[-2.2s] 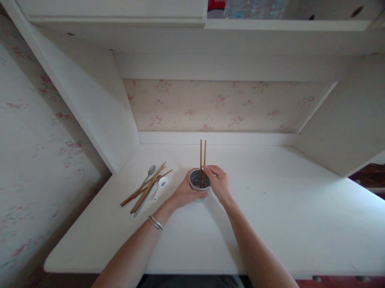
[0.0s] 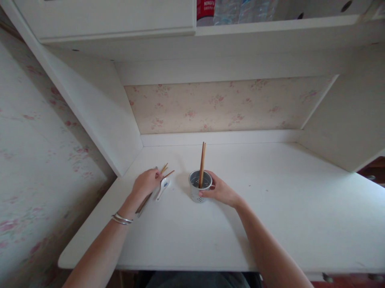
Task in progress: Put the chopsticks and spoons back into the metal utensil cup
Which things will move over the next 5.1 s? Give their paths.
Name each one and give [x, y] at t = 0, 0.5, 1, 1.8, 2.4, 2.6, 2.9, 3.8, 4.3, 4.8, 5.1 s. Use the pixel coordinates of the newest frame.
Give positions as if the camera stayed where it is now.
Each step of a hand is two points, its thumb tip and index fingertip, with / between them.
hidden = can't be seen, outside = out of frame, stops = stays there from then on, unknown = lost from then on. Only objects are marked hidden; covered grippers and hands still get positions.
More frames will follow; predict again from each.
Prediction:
wooden chopstick: [153, 188] [153, 189] [157, 169] [198, 164] [201, 164] [202, 164] [202, 165] hidden hidden hidden hidden
wooden chopstick: [150, 189] [150, 189] [150, 189] [150, 189] [150, 189] [150, 189] [150, 189] [150, 189] [150, 189] [149, 173] [149, 162]
left hand: [164, 175]/[162, 178] [159, 181]/[156, 183] [165, 162]/[162, 163] [202, 160]/[201, 162] [204, 162]/[203, 165] [205, 163]/[204, 167] [202, 171]/[202, 166] unknown
right hand: [200, 195]/[198, 174] [200, 195]/[198, 174] [200, 195]/[198, 174] [200, 195]/[199, 173] [199, 195]/[199, 172] [200, 195]/[199, 172] [201, 195]/[198, 172] [192, 176]/[191, 176] [143, 189]/[147, 185] unknown

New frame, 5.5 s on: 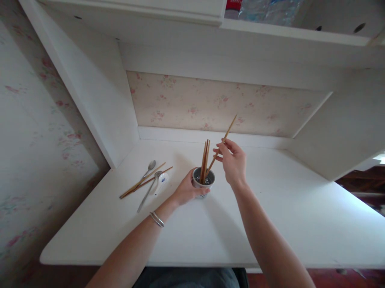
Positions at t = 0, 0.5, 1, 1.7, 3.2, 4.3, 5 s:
wooden chopstick: [221, 145] [210, 161] [209, 162] [209, 162] hidden hidden hidden
wooden chopstick: [143, 180] [143, 180] [143, 180] [143, 180] [145, 172] [202, 158] [205, 161]
left hand: [211, 191]/[204, 170] [211, 191]/[203, 170] [211, 191]/[203, 170] [212, 192]/[206, 172] [150, 171]/[148, 175] [204, 162]/[203, 161] [209, 177]/[205, 163]
right hand: [220, 143]/[219, 140] [211, 159]/[207, 162] [209, 160]/[205, 164] [200, 190]/[203, 170] stops

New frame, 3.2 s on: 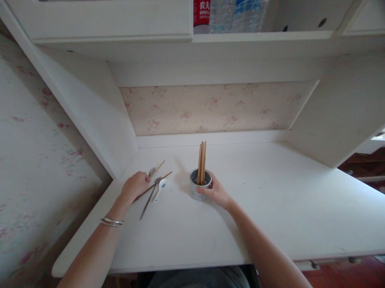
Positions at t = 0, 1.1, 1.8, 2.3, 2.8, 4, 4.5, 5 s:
wooden chopstick: [145, 180] [196, 160] [199, 162] hidden hidden hidden hidden hidden
wooden chopstick: [149, 189] [149, 189] [149, 189] [149, 189] [148, 190] [141, 176] [200, 152] [213, 154]
left hand: [150, 178]/[149, 182] [198, 163]/[198, 162] [203, 177]/[199, 164] [208, 190]/[197, 168] [207, 193]/[199, 172] [209, 191]/[201, 172] unknown
right hand: [197, 190]/[200, 172] [197, 191]/[200, 170] [198, 190]/[199, 171] [217, 177]/[221, 160] [151, 190]/[151, 190] [139, 177]/[135, 174] [197, 161]/[203, 147] [210, 162]/[207, 163]

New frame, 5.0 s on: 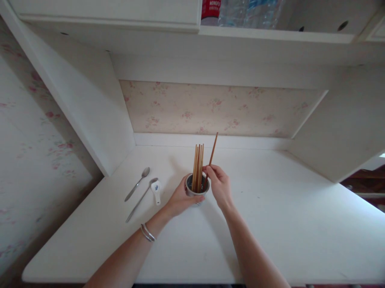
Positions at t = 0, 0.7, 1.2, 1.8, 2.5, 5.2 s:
wooden chopstick: [211, 158] [207, 166] [202, 167] [202, 168] [202, 168] hidden
shorter metal spoon: [137, 184] [137, 184] [137, 184] [137, 184] [137, 183] [194, 174]
left hand: [204, 199]/[197, 175] [204, 200]/[197, 175] [203, 199]/[197, 175] [203, 203]/[199, 179] [142, 181]/[140, 182] [198, 195]/[195, 177]
right hand: [208, 167]/[204, 168] [205, 171]/[202, 173] [202, 175]/[200, 172] [194, 195]/[200, 173] [193, 194]/[201, 173] [134, 201]/[138, 195]

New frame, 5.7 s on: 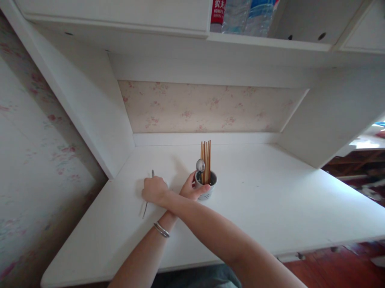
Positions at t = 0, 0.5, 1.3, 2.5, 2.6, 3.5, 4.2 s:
long metal spoon: [174, 181] [207, 157] [216, 169] [220, 166] stops
white ceramic soup spoon: [167, 188] [167, 188] [167, 188] [165, 186] [168, 186] [210, 169] [209, 180]

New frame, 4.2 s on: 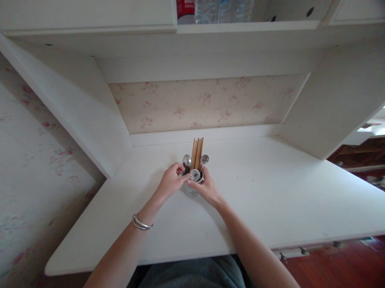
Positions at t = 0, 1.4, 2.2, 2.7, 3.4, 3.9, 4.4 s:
perforated metal utensil cup: [192, 182] [250, 157] [247, 158] stops
shorter metal spoon: [187, 163] [251, 143] stops
long metal spoon: [203, 162] [267, 145] stops
white ceramic soup spoon: [194, 176] [255, 151] [252, 152] stops
left hand: [191, 173]/[185, 172] [184, 183]/[182, 186] [181, 185]/[185, 187] stops
right hand: [189, 181]/[194, 166] [244, 160]/[261, 149] [179, 177]/[182, 188] [180, 184]/[178, 189] stops

